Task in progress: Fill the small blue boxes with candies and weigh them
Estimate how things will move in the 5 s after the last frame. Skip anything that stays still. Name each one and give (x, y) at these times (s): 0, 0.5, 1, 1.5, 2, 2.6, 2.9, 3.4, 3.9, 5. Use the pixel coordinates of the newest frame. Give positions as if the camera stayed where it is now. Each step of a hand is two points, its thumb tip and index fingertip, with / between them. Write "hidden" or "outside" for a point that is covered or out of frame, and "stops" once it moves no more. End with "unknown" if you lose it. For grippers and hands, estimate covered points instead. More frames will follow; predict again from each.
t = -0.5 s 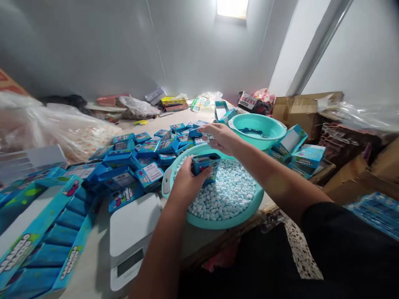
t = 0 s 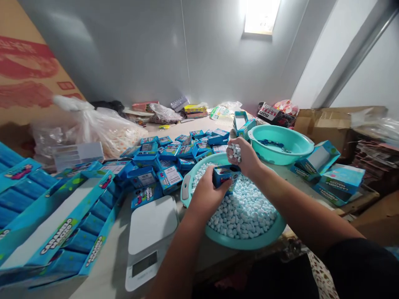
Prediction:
small blue candy box: (226, 178) (226, 176) (226, 176) (227, 176) (220, 171) (143, 209) (150, 214) (150, 214) (150, 214) (76, 180)
small blue candy box: hidden hidden hidden hidden hidden hidden hidden hidden (175, 154) (219, 164)
handful of pale blue candies: (234, 153) (234, 154) (232, 163) hidden hidden hidden hidden hidden hidden hidden
left hand: (231, 178)/(223, 170) (231, 178)/(223, 169) (232, 179)/(225, 172) (233, 179)/(226, 171) (226, 173)/(215, 163) (144, 210)/(135, 197) (152, 168)/(155, 163) (179, 194)/(191, 172) (170, 168)/(174, 151) (99, 177)/(84, 158)
right hand: (230, 140)/(231, 143) (229, 140)/(232, 145) (226, 144)/(232, 151) (231, 140)/(238, 153) (228, 154)/(227, 155) (225, 198)/(218, 181) (227, 199)/(221, 188) (219, 181)/(222, 179) (215, 206)/(206, 183) (214, 161)/(217, 148)

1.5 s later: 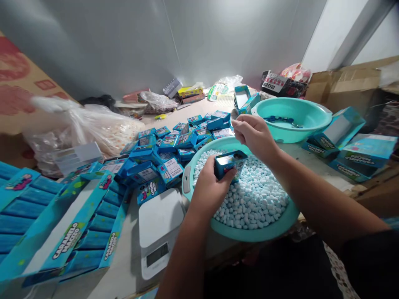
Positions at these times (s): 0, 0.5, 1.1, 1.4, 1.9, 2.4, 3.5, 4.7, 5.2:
small blue candy box: (229, 165) (220, 160) (143, 208) (151, 213) (151, 213) (151, 213) (63, 189) hidden (65, 180)
small blue candy box: hidden hidden hidden hidden hidden (171, 145) (218, 153) stops
left hand: (236, 168)/(227, 159) (227, 162)/(214, 152) (143, 210)/(136, 196) (141, 167)/(147, 159) (182, 187)/(193, 162) (168, 161)/(169, 142) (87, 183)/(69, 163) unknown
right hand: (230, 123)/(239, 137) (227, 139)/(227, 141) (229, 188)/(220, 170) (231, 187)/(225, 176) (222, 169)/(225, 167) (219, 196)/(208, 173) (211, 151)/(215, 134) (209, 150)/(214, 139) (210, 153)/(215, 139)

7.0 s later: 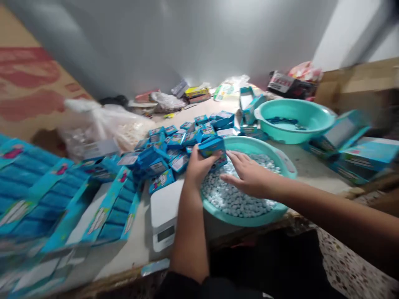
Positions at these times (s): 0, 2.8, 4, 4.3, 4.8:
handful of pale blue candies: hidden hidden (236, 126) (233, 135) (230, 137)
left hand: (223, 151)/(211, 144) (219, 163)/(214, 140) (227, 162)/(222, 148) (228, 161)/(223, 147) (225, 161)/(218, 151)
right hand: (219, 178)/(223, 155) (222, 151)/(219, 156) (234, 113)/(232, 115) (226, 115)/(223, 119) (226, 124)/(224, 125)

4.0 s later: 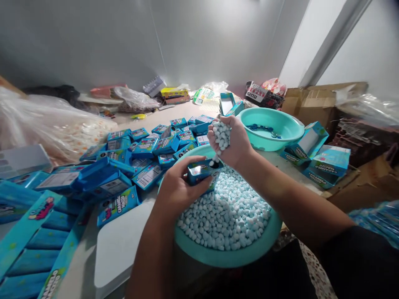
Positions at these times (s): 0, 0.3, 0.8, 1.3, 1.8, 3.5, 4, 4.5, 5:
small blue candy box: (203, 173) (203, 172) (201, 173) (202, 173) (202, 172) (199, 169) (199, 170) (194, 171) (201, 175)
handful of pale blue candies: (221, 135) (219, 145) (215, 147) (208, 146) (206, 158) hidden hidden hidden hidden
handful of pale blue candies: hidden hidden hidden hidden hidden hidden hidden (222, 157) (220, 135)
left hand: (212, 179)/(205, 160) (213, 178)/(207, 160) (209, 178)/(201, 165) (210, 178)/(205, 162) (208, 176)/(206, 166) (203, 173)/(201, 154) (203, 173)/(205, 161) (200, 174)/(187, 144) (207, 178)/(201, 151)
right hand: (219, 118)/(217, 121) (211, 120)/(207, 125) (210, 132)/(208, 132) (206, 139)/(203, 140) (208, 146)/(206, 153) unknown

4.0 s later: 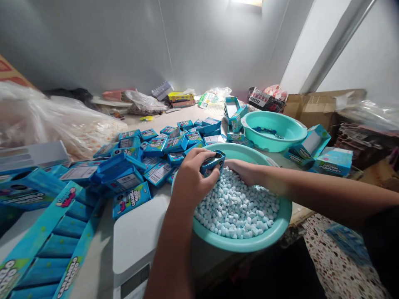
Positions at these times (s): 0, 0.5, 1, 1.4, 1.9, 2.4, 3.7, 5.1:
small blue candy box: (213, 163) (209, 163) (215, 168) stops
handful of pale blue candies: hidden (231, 154) (231, 132) (228, 137) (225, 141) (222, 144) (222, 150) hidden
left hand: (216, 166)/(217, 155) (214, 166)/(204, 138) (220, 170)/(215, 146) (220, 169)/(221, 156) (220, 171)/(211, 163) (220, 170)/(214, 155) (221, 169)/(211, 159) (222, 169)/(212, 154)
right hand: (216, 165)/(214, 174) (227, 141)/(225, 145) (233, 116)/(231, 118) (227, 121)/(225, 125) (224, 118)/(219, 126) (221, 119)/(216, 132) (220, 124)/(214, 148) (223, 144)/(218, 150)

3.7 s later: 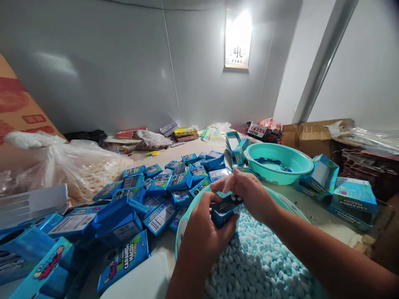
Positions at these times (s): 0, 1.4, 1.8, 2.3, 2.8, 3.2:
small blue candy box: (226, 211) (226, 214) (138, 256) (139, 271) stops
small blue candy box: hidden hidden hidden (131, 193) (154, 180) (215, 196)
left hand: (234, 215)/(222, 203) (235, 215)/(223, 196) (147, 249)/(130, 217) (129, 205)/(130, 192) (163, 195)/(146, 181) (228, 208)/(215, 195)
right hand: (231, 168)/(226, 193) (233, 184)/(227, 189) (230, 208)/(226, 206) (241, 271)/(223, 236) (226, 285)/(210, 229) (233, 234)/(224, 202)

